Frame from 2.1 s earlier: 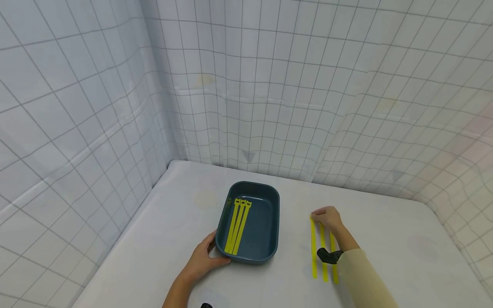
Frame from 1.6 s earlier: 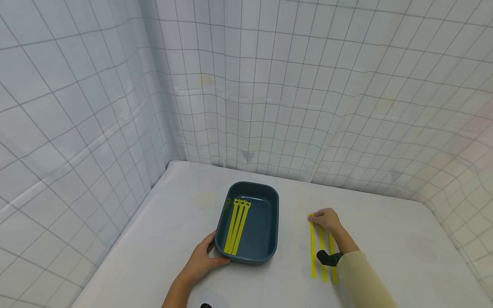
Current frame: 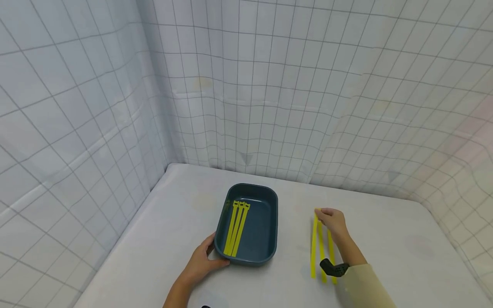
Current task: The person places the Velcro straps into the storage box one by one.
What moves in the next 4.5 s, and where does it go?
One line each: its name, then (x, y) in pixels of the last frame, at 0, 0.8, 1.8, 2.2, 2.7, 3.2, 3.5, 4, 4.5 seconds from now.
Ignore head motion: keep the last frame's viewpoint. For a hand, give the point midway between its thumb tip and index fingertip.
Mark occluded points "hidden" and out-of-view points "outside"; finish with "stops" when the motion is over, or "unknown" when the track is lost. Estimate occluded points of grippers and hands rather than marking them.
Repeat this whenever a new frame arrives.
yellow Velcro strap: (314, 245) (316, 244) (317, 243) (319, 243) (319, 241) (320, 234) (318, 224) (302, 206) (277, 211)
right hand: (308, 210) (313, 210) (314, 209) (317, 210) (318, 207) (319, 203) (317, 193) (302, 177) (277, 180)

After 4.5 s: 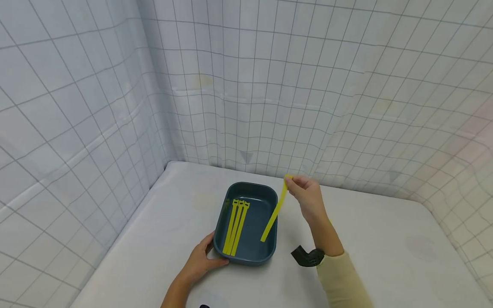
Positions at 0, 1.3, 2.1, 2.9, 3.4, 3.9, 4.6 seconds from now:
yellow Velcro strap: (277, 210) (250, 227) (244, 223) stops
right hand: (278, 180) (247, 198) (244, 196) (246, 201) stops

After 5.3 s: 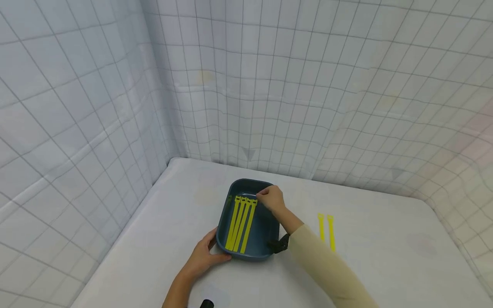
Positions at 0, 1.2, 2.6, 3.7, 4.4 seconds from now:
right hand: (250, 196) (286, 194) (318, 214) (321, 215) (324, 217)

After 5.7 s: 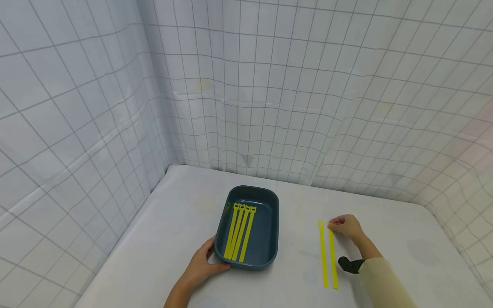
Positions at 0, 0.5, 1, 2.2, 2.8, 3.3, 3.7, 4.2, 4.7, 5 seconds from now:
yellow Velcro strap: (333, 256) (333, 255) (333, 255) (333, 255) (337, 256) (340, 258) (345, 258) (348, 255) (324, 222) (303, 211)
right hand: (321, 225) (321, 226) (323, 223) (327, 220) (334, 224) (339, 227) (346, 230) (348, 223) (328, 194) (307, 188)

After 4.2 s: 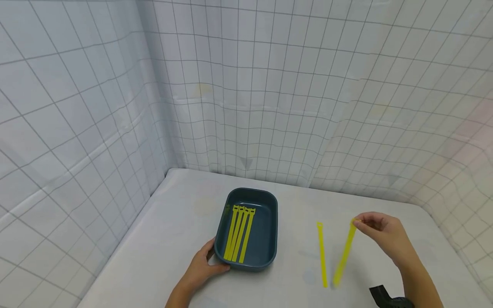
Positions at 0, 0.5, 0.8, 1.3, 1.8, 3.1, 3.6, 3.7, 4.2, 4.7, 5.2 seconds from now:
yellow Velcro strap: (345, 253) (321, 221) (301, 210) (271, 217) (255, 231) (254, 234) stops
right hand: (345, 222) (325, 194) (304, 188) (272, 193) (252, 208) stops

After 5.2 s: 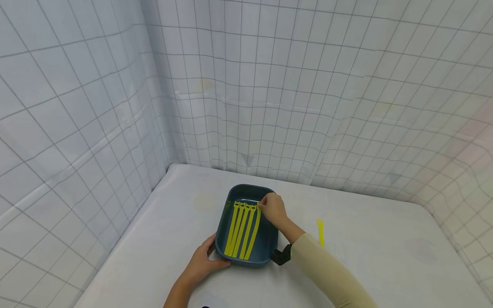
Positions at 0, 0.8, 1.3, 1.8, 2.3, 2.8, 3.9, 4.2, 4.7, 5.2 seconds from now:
right hand: (252, 205) (252, 203) (252, 203) (256, 202) (273, 203) (291, 212) (313, 216) (312, 218) stops

